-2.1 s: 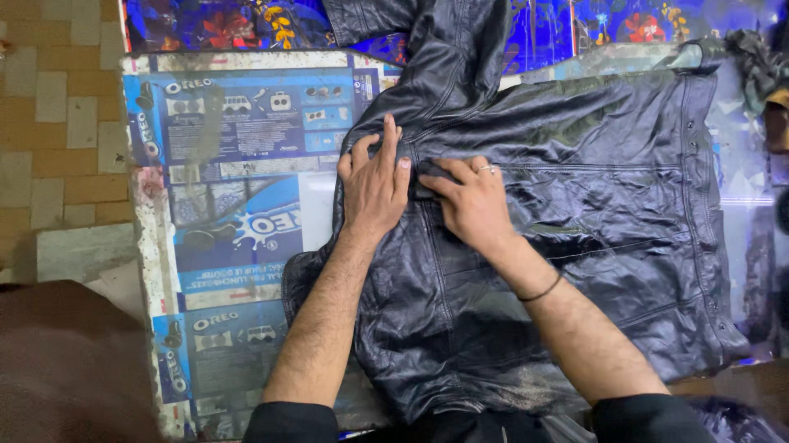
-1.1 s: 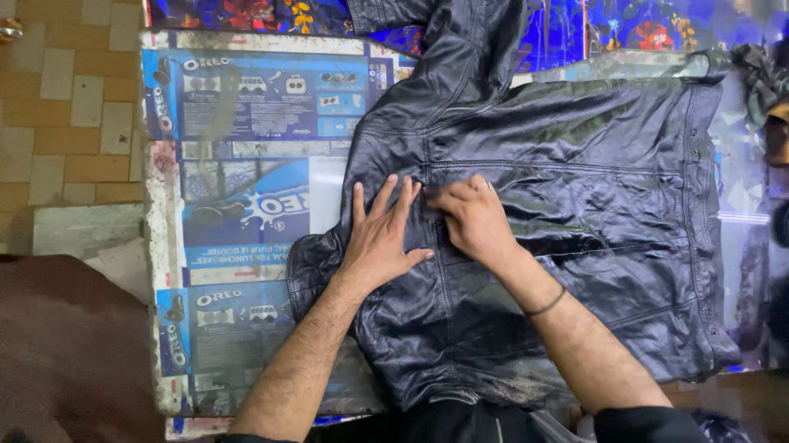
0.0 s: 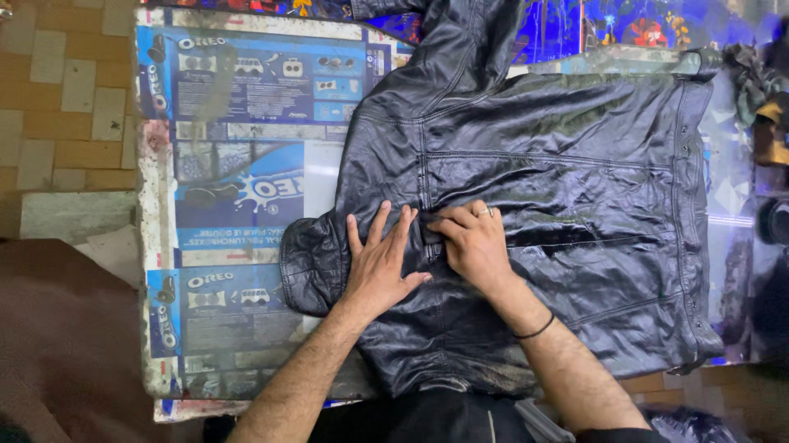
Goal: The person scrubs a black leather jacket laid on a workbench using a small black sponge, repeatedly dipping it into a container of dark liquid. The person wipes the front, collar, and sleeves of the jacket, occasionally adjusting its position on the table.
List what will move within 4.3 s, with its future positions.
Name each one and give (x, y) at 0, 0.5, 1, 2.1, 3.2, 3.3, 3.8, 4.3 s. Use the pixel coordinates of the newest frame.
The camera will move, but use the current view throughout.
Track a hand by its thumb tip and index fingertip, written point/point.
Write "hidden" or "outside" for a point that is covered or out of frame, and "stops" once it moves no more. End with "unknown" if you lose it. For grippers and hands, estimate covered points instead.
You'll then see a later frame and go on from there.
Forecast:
small black sponge: (434, 229) (433, 233) (494, 230) (531, 239) (573, 188) (464, 237) (482, 125) (560, 221)
left hand: (427, 279)/(405, 206) (429, 280)/(410, 208) (431, 280)/(414, 211) (436, 284)/(418, 218) (438, 293)/(400, 216) (440, 294)/(401, 215) (442, 297)/(400, 218) (436, 292)/(403, 218)
right hand: (449, 244)/(432, 235) (450, 235)/(434, 224) (496, 249)/(484, 230) (534, 262)/(531, 241) (552, 211)/(544, 192) (499, 248)/(478, 234) (475, 163)/(456, 152) (567, 234)/(553, 219)

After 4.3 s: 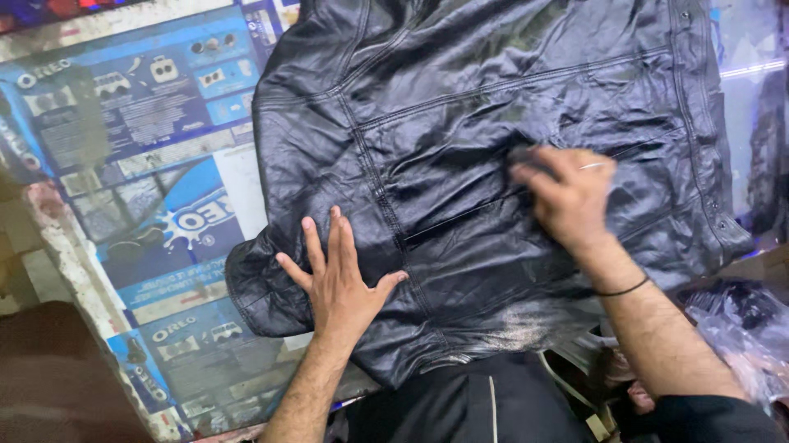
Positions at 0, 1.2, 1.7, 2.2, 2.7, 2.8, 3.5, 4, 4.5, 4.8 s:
small black sponge: (526, 165) (511, 172) (411, 186) (392, 192) (552, 174) (456, 228) (654, 71) (617, 163) (712, 92) (706, 59)
left hand: (403, 277)/(339, 213) (411, 284)/(357, 209) (412, 274)/(362, 211) (390, 264)/(346, 207) (402, 267)/(357, 211) (399, 267)/(357, 209) (385, 256)/(346, 211) (381, 246)/(349, 203) (386, 243)/(357, 203) (394, 243)/(365, 199)
right hand: (538, 178)/(517, 166) (505, 200)/(487, 190) (425, 181)/(402, 175) (415, 208)/(385, 195) (547, 196)/(551, 177) (491, 231)/(479, 213) (635, 95)/(625, 78) (618, 185)/(608, 169) (690, 108)/(697, 86) (694, 84)/(694, 64)

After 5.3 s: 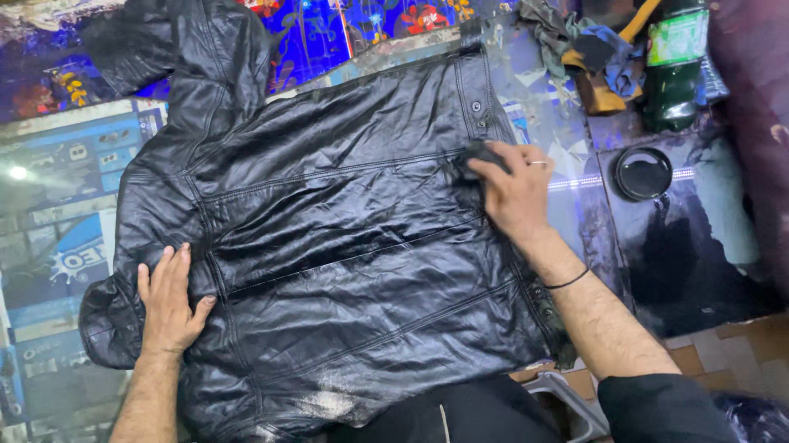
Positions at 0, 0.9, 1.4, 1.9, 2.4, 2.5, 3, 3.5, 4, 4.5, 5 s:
black leather jacket: (320, 240) (320, 240) (320, 240) (320, 240) (329, 253) (333, 258) (321, 222) (310, 208) stops
small black sponge: (477, 161) (353, 164) (533, 198) (612, 261) (632, 261) (632, 261) (650, 270) (582, 238) (482, 199) (489, 199) (498, 251)
left hand: (217, 297)/(183, 251) (199, 295)/(166, 248) (193, 291)/(162, 247) (154, 228)/(129, 210) (151, 176)/(129, 173) (139, 163)/(122, 160) (144, 136)/(109, 121) (488, 262)/(488, 231) (480, 257)/(459, 205) (479, 257)/(470, 215) (477, 256)/(473, 214)
right hand: (484, 183)/(466, 173) (381, 177)/(352, 173) (541, 222)/(540, 202) (578, 275)/(639, 253) (541, 234)/(571, 206) (541, 231)/(564, 207) (628, 257)/(666, 237) (585, 241)/(598, 220) (499, 209)/(484, 206) (505, 213)/(490, 208) (522, 258)/(502, 250)

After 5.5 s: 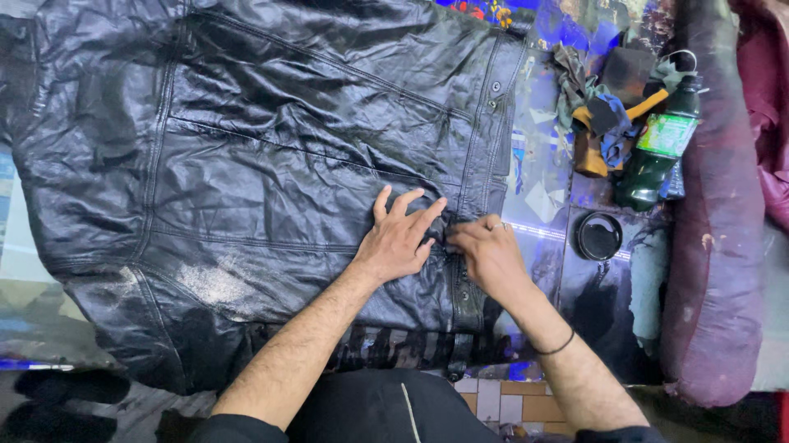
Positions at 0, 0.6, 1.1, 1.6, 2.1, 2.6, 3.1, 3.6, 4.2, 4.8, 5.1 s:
black leather jacket: (259, 148) (259, 148) (259, 148) (259, 148) (259, 148) (259, 148) (259, 148) (259, 148) (269, 153) (302, 165) (289, 159)
small black sponge: (454, 235) (453, 224) (472, 203) (594, 326) (626, 273) (616, 295) (630, 254) (602, 316) (598, 337) (586, 330) (572, 332)
left hand: (429, 243)/(443, 198) (427, 244)/(442, 200) (426, 243)/(438, 204) (427, 245)/(437, 210) (430, 246)/(439, 213) (433, 249)/(441, 215) (431, 250)/(440, 217) (431, 250)/(439, 218) (449, 360)/(458, 337) (460, 362)/(468, 349) (306, 292)/(315, 243)
right hand: (469, 246)/(453, 236) (474, 234)/(459, 220) (477, 224)/(468, 207) (584, 324)/(593, 310) (614, 280)/(629, 265) (609, 293)/(616, 279) (619, 267)/(632, 249) (592, 323)/(592, 310) (601, 347)/(597, 334) (575, 339)/(578, 325) (571, 337)/(579, 328)

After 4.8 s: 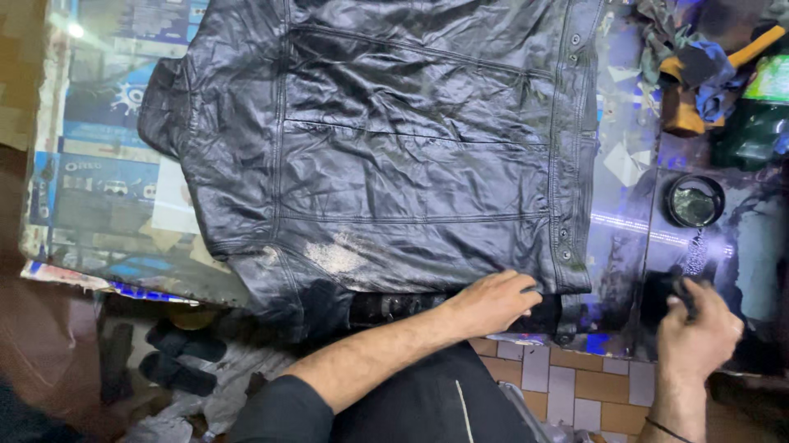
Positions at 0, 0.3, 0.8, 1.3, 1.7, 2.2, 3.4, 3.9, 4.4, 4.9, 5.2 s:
small black sponge: (682, 297) (664, 297) (655, 287) (507, 204) (544, 170) (533, 173) (515, 148) (507, 194) (438, 210) (462, 139) (439, 136)
left hand: (528, 312)/(536, 299) (380, 243)/(387, 199) (361, 217)/(370, 180) (370, 206)/(384, 166) (370, 204)/(384, 163) (368, 205)/(381, 164) (352, 209)/(364, 162) stops
right hand: (668, 308)/(671, 293) (663, 304)/(673, 294) (635, 288)/(660, 278) (518, 217)/(514, 200) (537, 188)/(530, 171) (530, 193)/(523, 176) (493, 166)/(488, 153) (519, 202)/(511, 188) (469, 217)/(458, 205) (453, 167)/(441, 153) (433, 166)/(421, 148)

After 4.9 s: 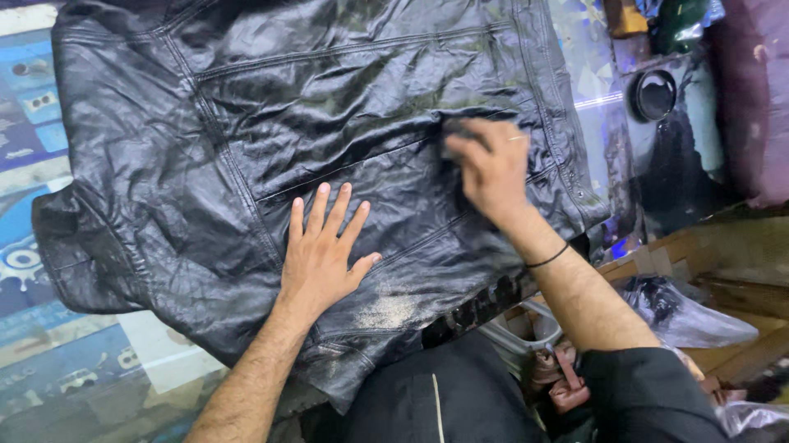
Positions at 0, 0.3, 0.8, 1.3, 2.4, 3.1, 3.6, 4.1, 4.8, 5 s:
small black sponge: (457, 137) (436, 144) (479, 190) (491, 134) (608, 144) (662, 177) (659, 192) (635, 178) (395, 234) (439, 167)
left hand: (378, 260)/(365, 205) (377, 257)/(364, 203) (378, 254)/(368, 200) (381, 257)/(369, 205) (338, 261)/(321, 215) (339, 265)/(318, 224) (341, 260)/(322, 215) (336, 255)/(329, 216) (346, 269)/(333, 217) (346, 268)/(334, 217)
right hand: (459, 169)/(441, 160) (441, 179)/(423, 165) (502, 196)/(490, 185) (484, 159)/(471, 146) (609, 163)/(604, 144) (660, 178)/(664, 167) (659, 195)/(659, 186) (624, 187)/(639, 169) (414, 238)/(397, 227) (434, 195)/(423, 178)

